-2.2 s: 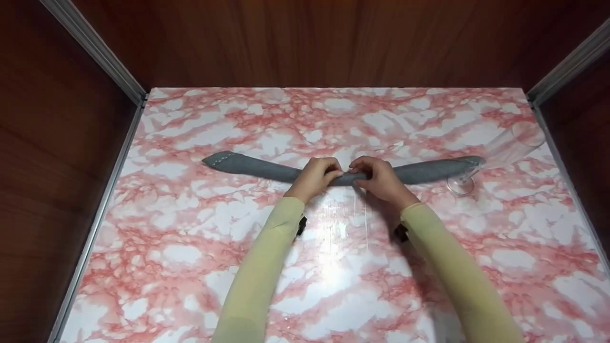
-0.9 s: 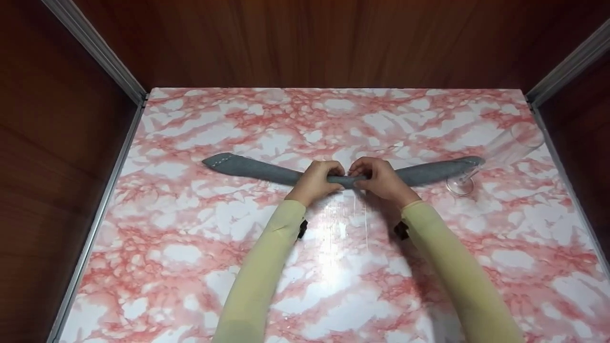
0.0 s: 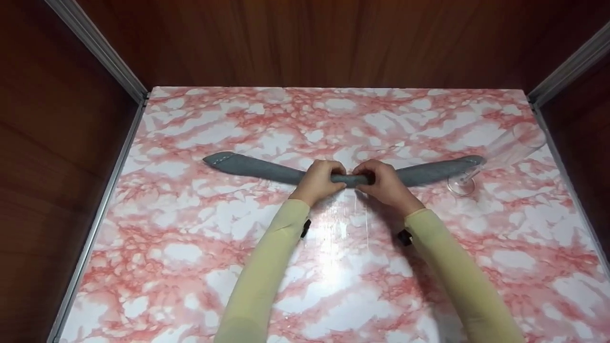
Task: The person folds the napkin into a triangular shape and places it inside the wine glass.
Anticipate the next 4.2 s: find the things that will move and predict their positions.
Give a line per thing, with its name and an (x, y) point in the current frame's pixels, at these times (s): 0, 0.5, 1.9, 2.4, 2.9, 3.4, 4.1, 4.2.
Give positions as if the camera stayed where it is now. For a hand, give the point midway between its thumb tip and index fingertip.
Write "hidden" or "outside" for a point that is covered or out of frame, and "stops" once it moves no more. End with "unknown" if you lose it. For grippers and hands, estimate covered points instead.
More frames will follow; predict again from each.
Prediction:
gray cloth napkin: (349, 179) (351, 178) (346, 173) (345, 165) (347, 162) (352, 160) (355, 149) (355, 148)
left hand: (351, 177) (351, 177) (353, 171) (357, 161) (363, 158) (368, 154) (367, 142) (368, 140)
right hand: (360, 177) (360, 177) (360, 170) (363, 158) (371, 151) (376, 147) (382, 132) (382, 129)

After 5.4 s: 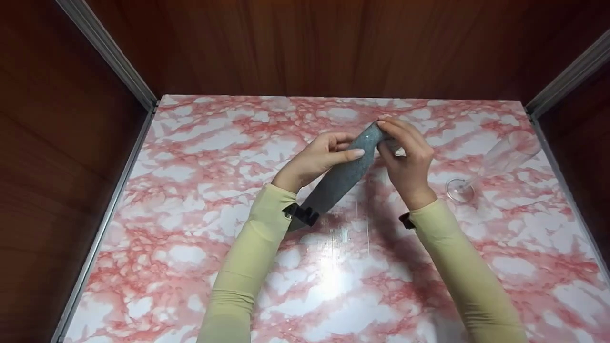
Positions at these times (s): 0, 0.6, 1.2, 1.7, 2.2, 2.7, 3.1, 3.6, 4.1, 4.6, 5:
gray cloth napkin: (349, 169) (350, 177) (355, 178) (365, 175) (365, 176) (364, 180) (364, 179) (363, 179) (363, 177) stops
left hand: (370, 145) (380, 151) (380, 149) (385, 144) (386, 145) (386, 148) (384, 149) (383, 149) (381, 145) (381, 142) (380, 139)
right hand: (385, 127) (389, 123) (392, 118) (390, 116) (394, 117) (387, 118) (394, 115) (397, 121) (397, 118) (393, 121) (381, 128)

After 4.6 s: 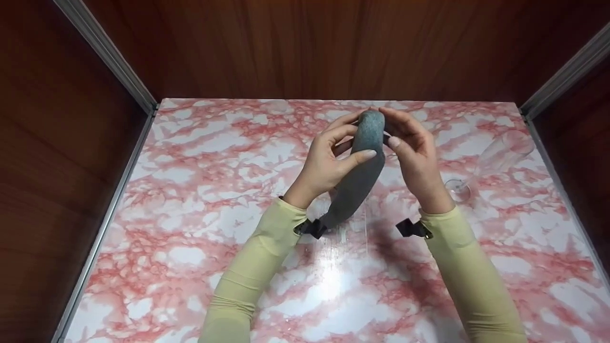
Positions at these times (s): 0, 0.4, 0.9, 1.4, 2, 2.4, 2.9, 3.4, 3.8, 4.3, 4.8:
left hand: (377, 142) (376, 139) (377, 138) (378, 135) (375, 132) (375, 126) (376, 128) (374, 127) (373, 122) (373, 120) (379, 123)
right hand: (388, 121) (377, 129) (375, 130) (372, 128) (366, 132) (367, 136) (360, 142) (360, 146) (356, 159) (355, 154) (358, 139)

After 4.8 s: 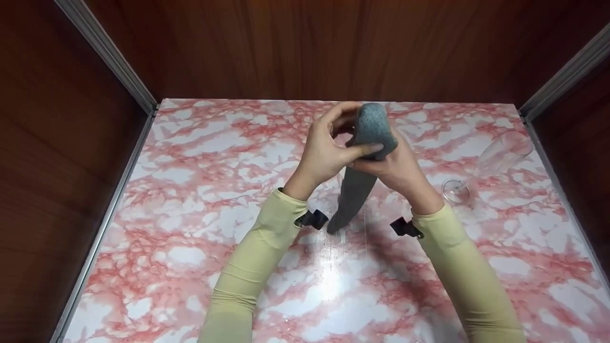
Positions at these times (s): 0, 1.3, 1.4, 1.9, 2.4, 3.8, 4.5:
gray cloth napkin: (360, 173) (359, 180) (359, 180) (357, 171) (358, 173) (359, 166) (369, 162)
left hand: (378, 124) (372, 130) (371, 128) (365, 121) (363, 126) (363, 124) (347, 131)
right hand: (358, 140) (354, 151) (354, 151) (360, 148) (365, 143) (360, 158) (379, 145)

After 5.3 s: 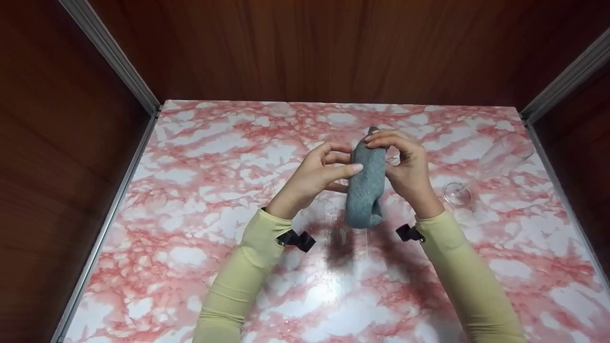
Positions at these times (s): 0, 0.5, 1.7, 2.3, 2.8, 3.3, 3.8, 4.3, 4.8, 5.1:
gray cloth napkin: (366, 181) (369, 166) (361, 141) (350, 137) (354, 139) (351, 137) stops
left hand: (361, 155) (361, 157) (358, 159) (351, 152) (353, 153) (350, 153) stops
right hand: (371, 149) (387, 133) (370, 142) (358, 160) (360, 164) (364, 165) (395, 161) (436, 158) (485, 160) (522, 156)

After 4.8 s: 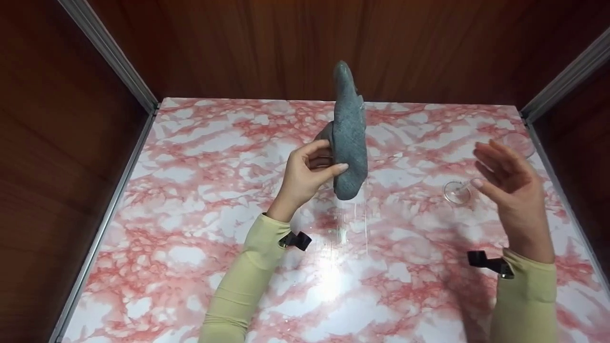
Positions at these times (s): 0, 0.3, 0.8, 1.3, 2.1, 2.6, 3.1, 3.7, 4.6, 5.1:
gray cloth napkin: (348, 135) (350, 136) (349, 135) (350, 135) (350, 133) (347, 129) (345, 122) (336, 117) (326, 98) (338, 93)
clear wine glass: (486, 171) (486, 171) (486, 171) (486, 171) (493, 163) (468, 163) (414, 173) (370, 182) (359, 180) (358, 180)
left hand: (346, 153) (348, 154) (347, 153) (347, 154) (348, 153) (345, 148) (344, 143) (336, 139) (327, 123) (338, 119)
right hand: (486, 160) (524, 156) (548, 159) (532, 157) (506, 153) (479, 155) (423, 165) (379, 173) (368, 173) (391, 158)

